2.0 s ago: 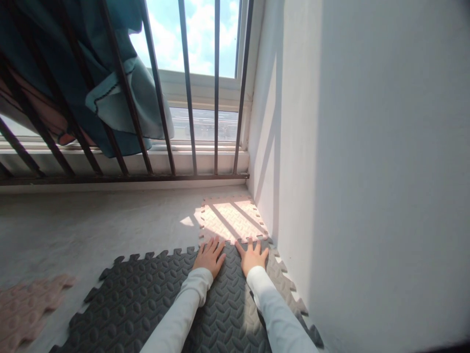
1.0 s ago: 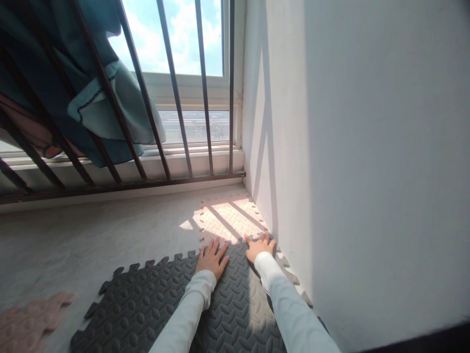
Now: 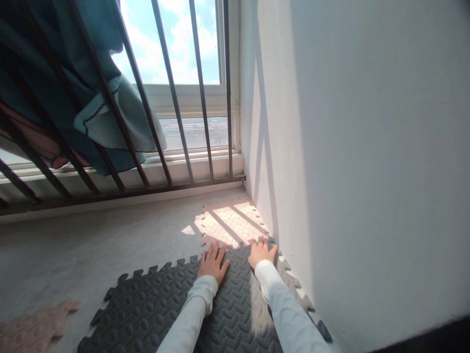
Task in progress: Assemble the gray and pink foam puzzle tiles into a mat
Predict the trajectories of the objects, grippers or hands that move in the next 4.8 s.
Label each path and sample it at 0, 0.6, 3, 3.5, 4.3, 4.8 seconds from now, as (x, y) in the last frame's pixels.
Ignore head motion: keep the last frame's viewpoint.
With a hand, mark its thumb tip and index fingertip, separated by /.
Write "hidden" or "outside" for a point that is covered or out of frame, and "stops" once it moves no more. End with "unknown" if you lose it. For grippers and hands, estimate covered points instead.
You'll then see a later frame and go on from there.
pink foam puzzle tile: (31, 332) (31, 332) (164, 245) (167, 239) (160, 237) (155, 234)
left hand: (226, 261)/(224, 246) (208, 272)/(203, 253) (193, 257)/(192, 261) (202, 254)/(203, 248) (184, 257)/(190, 246) (149, 258)/(142, 258)
right hand: (253, 255)/(254, 240) (254, 283)/(253, 258) unknown

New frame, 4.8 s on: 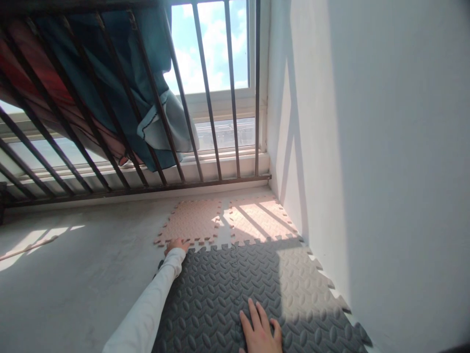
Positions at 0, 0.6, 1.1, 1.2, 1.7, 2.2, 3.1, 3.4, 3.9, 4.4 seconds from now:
pink foam puzzle tile: (192, 222) (193, 219) (193, 220) (193, 221) (203, 220) (205, 225) stops
left hand: (189, 241)/(183, 241) (192, 239)/(189, 237) (187, 240)/(188, 239) (187, 239)/(188, 238) (194, 241)/(194, 239) (199, 246)/(200, 246) (233, 254)/(232, 240) (235, 254)/(231, 241) (237, 250)/(232, 237) (239, 245)/(234, 236)

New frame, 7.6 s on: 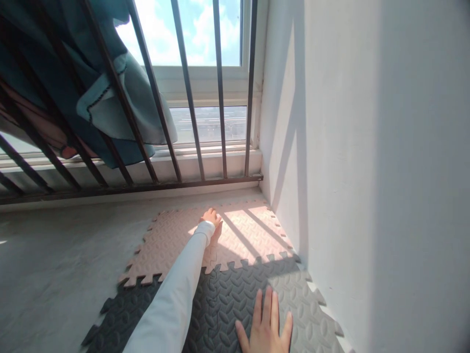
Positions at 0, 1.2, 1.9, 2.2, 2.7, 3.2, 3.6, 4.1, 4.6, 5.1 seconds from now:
left hand: (220, 217)/(218, 217) (199, 288)/(202, 270) (183, 292)/(182, 274) (175, 288)/(172, 272) (155, 290)/(157, 273) (148, 294)/(151, 275) (141, 294)/(139, 278) (146, 291)/(140, 277) (148, 294)/(142, 277) (141, 287)/(143, 275)

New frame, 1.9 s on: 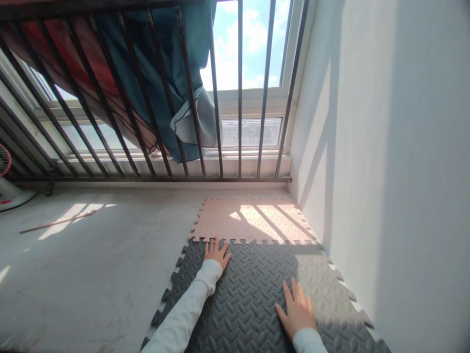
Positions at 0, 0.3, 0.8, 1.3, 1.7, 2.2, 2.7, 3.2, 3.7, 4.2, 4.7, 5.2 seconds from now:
left hand: (230, 253)/(227, 242) (225, 249)/(220, 239) (210, 248)/(210, 239) (206, 250)/(205, 239) (202, 249)/(198, 239) (205, 247)/(199, 239) (207, 249)/(200, 239) (201, 244)/(200, 239) (195, 246)/(198, 240) (201, 247)/(198, 240) (208, 245)/(205, 238) (226, 245)/(223, 237)

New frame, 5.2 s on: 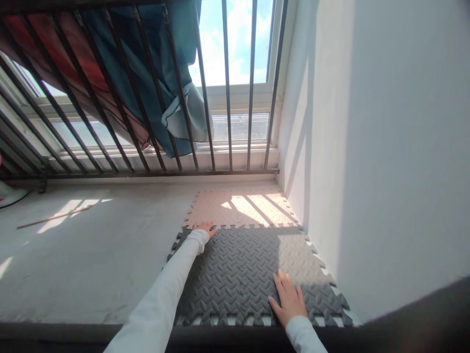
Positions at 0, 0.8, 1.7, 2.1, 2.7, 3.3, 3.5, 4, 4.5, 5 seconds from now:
left hand: (218, 230)/(216, 224) (248, 243)/(239, 230) (237, 238)/(234, 228) (229, 236)/(228, 228) (207, 234)/(203, 227) (199, 229)/(200, 227) (210, 232)/(208, 227) (238, 236)/(237, 227) (254, 236)/(251, 226) (254, 236)/(244, 226)

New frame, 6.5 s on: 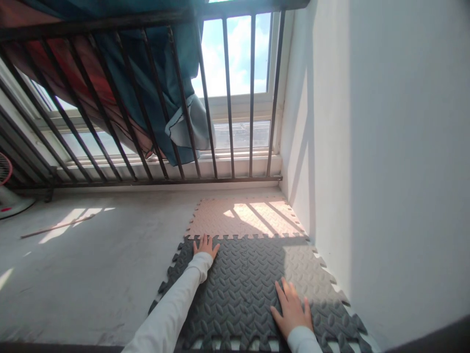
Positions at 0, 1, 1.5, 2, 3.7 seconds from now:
left hand: (218, 244)/(212, 237) (201, 250)/(196, 242) (211, 308)/(211, 282) (225, 350)/(229, 314) unknown
right hand: (278, 308)/(276, 284) (277, 304)/(276, 283) (276, 325)/(274, 298) (282, 349)/(276, 318) (223, 300)/(230, 279)

